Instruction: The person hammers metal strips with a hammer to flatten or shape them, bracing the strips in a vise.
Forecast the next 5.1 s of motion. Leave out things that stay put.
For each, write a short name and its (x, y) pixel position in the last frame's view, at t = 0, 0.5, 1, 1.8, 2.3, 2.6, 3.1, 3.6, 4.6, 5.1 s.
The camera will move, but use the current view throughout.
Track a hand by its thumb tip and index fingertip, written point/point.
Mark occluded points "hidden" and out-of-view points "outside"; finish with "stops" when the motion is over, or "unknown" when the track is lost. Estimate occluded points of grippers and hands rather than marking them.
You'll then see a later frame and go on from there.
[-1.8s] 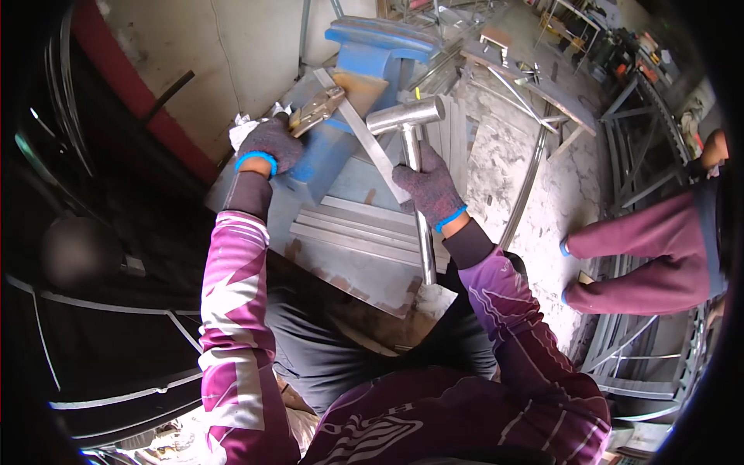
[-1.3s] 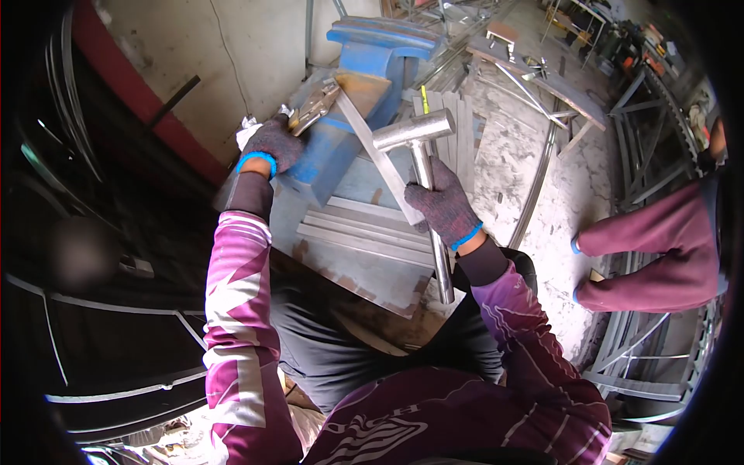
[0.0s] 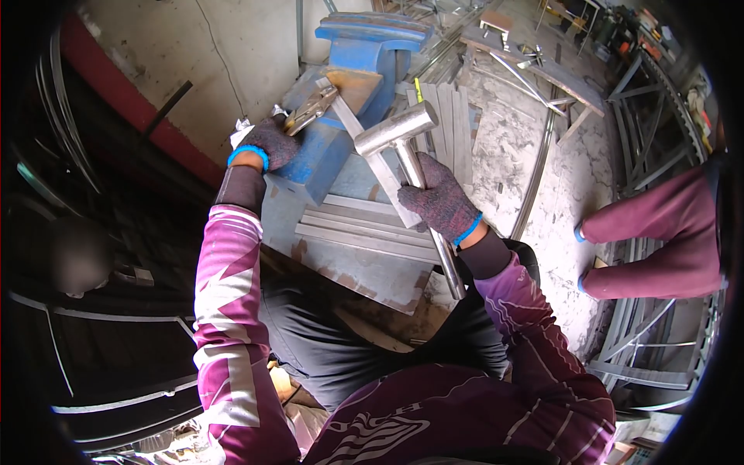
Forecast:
steel T-shaped hammer: (409, 160) (423, 153) (401, 43) (398, 135) (417, 154) (413, 152) (416, 156) (415, 156) (386, 52) (416, 109)
flat metal strip: (370, 149) (373, 152) (372, 153) (368, 152) (385, 170) stops
left hand: (293, 140)/(284, 123) (290, 135)/(284, 125) (277, 134)/(279, 118) (286, 141)/(280, 125) (286, 137)/(276, 127) (286, 140)/(280, 127) (284, 140)/(279, 129) (286, 139)/(279, 130) (275, 135)/(276, 121) (281, 139)/(275, 126)
right hand: (400, 192)/(406, 181) (409, 180)/(418, 175) (351, 41)/(365, 37) (374, 160)/(384, 143) (398, 183)/(411, 171) (396, 183)/(410, 171) (397, 183)/(412, 171) (399, 183)/(413, 174) (323, 14)/(307, 1) (391, 119)/(398, 100)

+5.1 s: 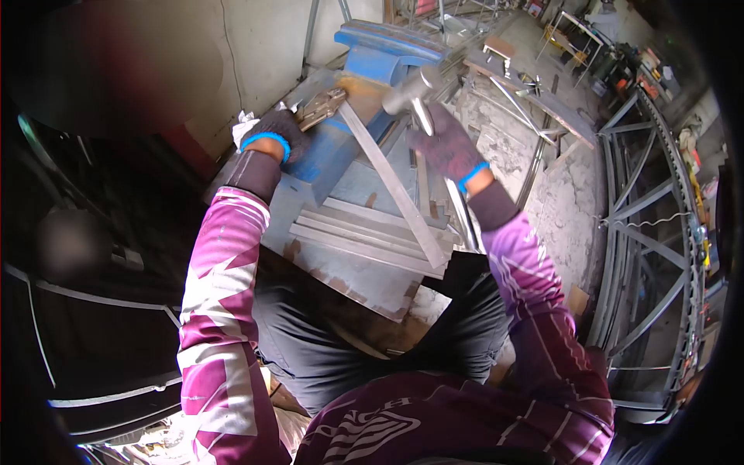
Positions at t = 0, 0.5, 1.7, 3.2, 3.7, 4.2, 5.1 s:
steel T-shaped hammer: (428, 126) (418, 162) (452, 145) (397, 178) stops
locking pliers: (320, 109) (316, 112) (324, 117) (311, 110) (231, 122) (265, 120) (319, 117)
flat metal strip: (379, 215) (379, 215) (379, 215) (421, 233) (376, 106) (327, 102) (339, 92)
left hand: (291, 136)/(286, 123) (292, 139)/(286, 124) (300, 140)/(291, 121) (290, 144)/(288, 130) (256, 161)/(253, 147) (275, 167)/(266, 143) (295, 149)/(297, 133)
right hand: (406, 132)/(414, 114) (398, 184)/(409, 166) (450, 155)/(459, 142) (500, 243)/(495, 241) (493, 175)/(480, 165) (373, 126)/(376, 115) (366, 124)/(354, 113)

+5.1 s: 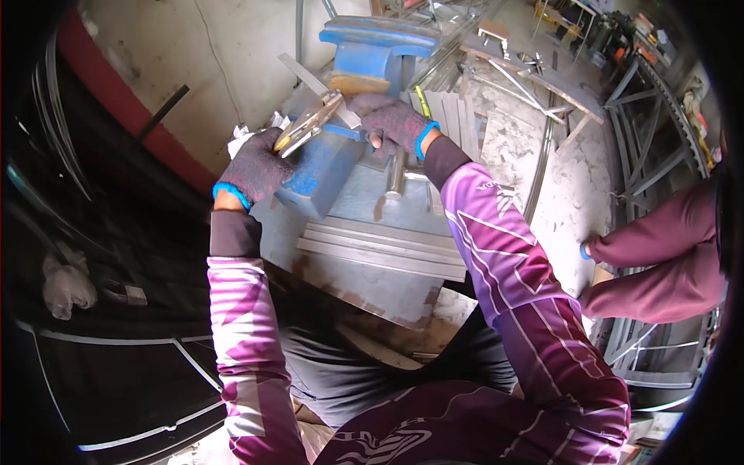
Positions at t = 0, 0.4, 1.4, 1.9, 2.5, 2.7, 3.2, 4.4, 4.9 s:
steel T-shaped hammer: (398, 177) (398, 177) (398, 177) (398, 177) (398, 177) (398, 177) (421, 176) (408, 43) (401, 79)
locking pliers: (309, 123) (318, 131) (320, 130) (321, 130) stops
right hand: (362, 125)/(348, 114) (362, 123)/(348, 110) (363, 122)/(349, 108) (364, 122)/(350, 109) (365, 125)/(353, 109) (402, 130)/(401, 106) (424, 182)/(426, 170) (426, 73)/(414, 57) (396, 83)/(402, 87)

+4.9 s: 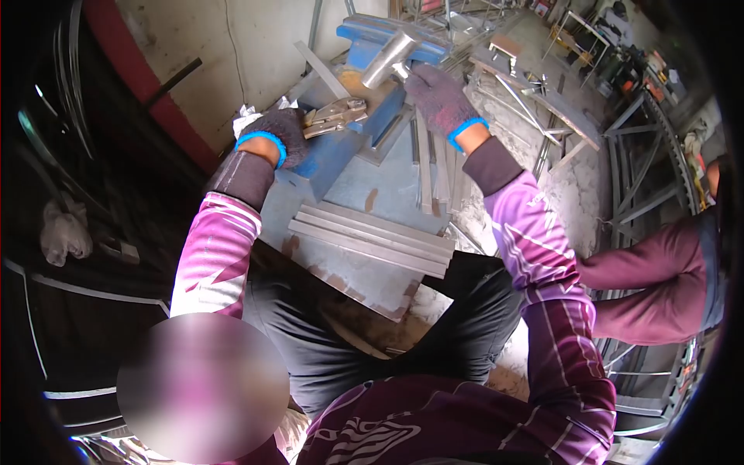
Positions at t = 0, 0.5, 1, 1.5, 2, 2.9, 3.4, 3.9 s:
steel T-shaped hammer: (409, 81) (384, 101) (388, 108) (424, 129) (445, 238) (431, 239) (441, 211) (408, 27)
flat metal strip: (330, 79) (330, 78) (334, 84) (342, 94) (344, 96) (346, 98) (345, 98) (342, 94)
left hand: (293, 141)/(295, 127) (299, 141)/(297, 132) (300, 141)/(294, 132) (301, 138)/(292, 133) (302, 137)/(291, 129) (308, 137)/(293, 128) (298, 136)/(291, 128) (291, 127)/(294, 114)
right hand: (404, 84)/(409, 89) (361, 109)/(371, 100) (369, 118)/(374, 105) (407, 129)/(408, 127) (436, 237)/(434, 231) (419, 240)/(418, 233) (433, 212)/(429, 199) (378, 38)/(382, 13)

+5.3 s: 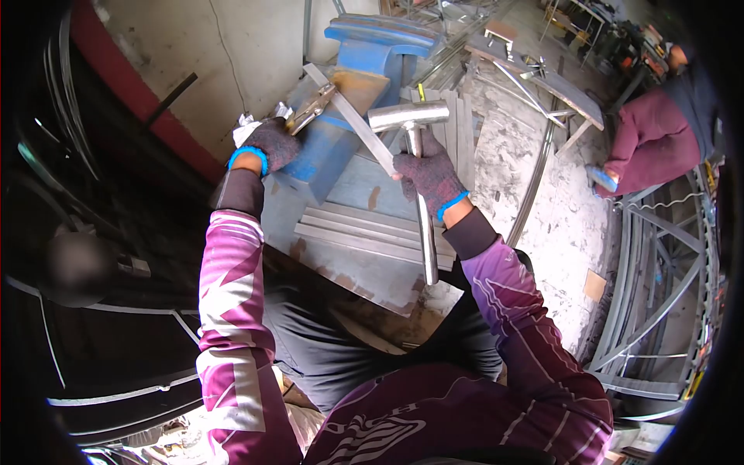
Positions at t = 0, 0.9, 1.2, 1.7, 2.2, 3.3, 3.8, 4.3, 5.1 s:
steel T-shaped hammer: (416, 148) (416, 150) (433, 125) (366, 32) (408, 136) (428, 178) (426, 178) (428, 178) (364, 23)
flat metal strip: (352, 119) (355, 120) (355, 119) (354, 119) (354, 118) (377, 148) stops
left hand: (291, 141)/(283, 134) (298, 140)/(289, 133) (292, 139)/(288, 127) (285, 129)/(286, 118) (293, 143)/(290, 134) (295, 135)/(287, 126) (298, 131)/(287, 125) (292, 132)/(285, 121) (283, 126)/(283, 115)
right hand: (397, 160)/(398, 142) (401, 161)/(401, 148) (413, 127)/(419, 115) (350, 48)/(353, 24) (386, 148)/(395, 115) (409, 193)/(414, 153) (407, 192)/(413, 158) (414, 186)/(418, 155) (339, 39)/(343, 18)

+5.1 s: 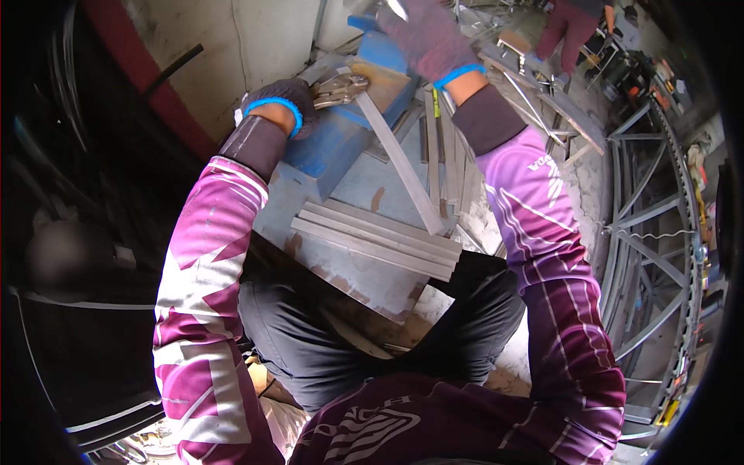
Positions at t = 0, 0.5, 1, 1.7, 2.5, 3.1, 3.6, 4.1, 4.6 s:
steel T-shaped hammer: (405, 17) (435, 156) (439, 184) (444, 190) (443, 190) (451, 53) (444, 118) (418, 164) (436, 181)
flat metal strip: (394, 151) (392, 146) (403, 170) (402, 176) (401, 175) (403, 179) (403, 177) (382, 186) (407, 194)
left hand: (297, 113)/(296, 101) (307, 124)/(303, 111) (302, 123)/(294, 114) (304, 121)/(294, 112) (304, 119)/(296, 108) (296, 110)/(295, 98) (302, 115)/(297, 102) (307, 126)/(301, 105) (307, 126)/(297, 108)
right hand: (376, 29)/(382, 7) (410, 168)/(419, 133) (419, 203)/(425, 162) (425, 206)/(428, 170) (426, 200)/(429, 167) (386, 11)/outside (419, 120)/(422, 99) (386, 172)/(399, 140) (409, 186)/(428, 165)

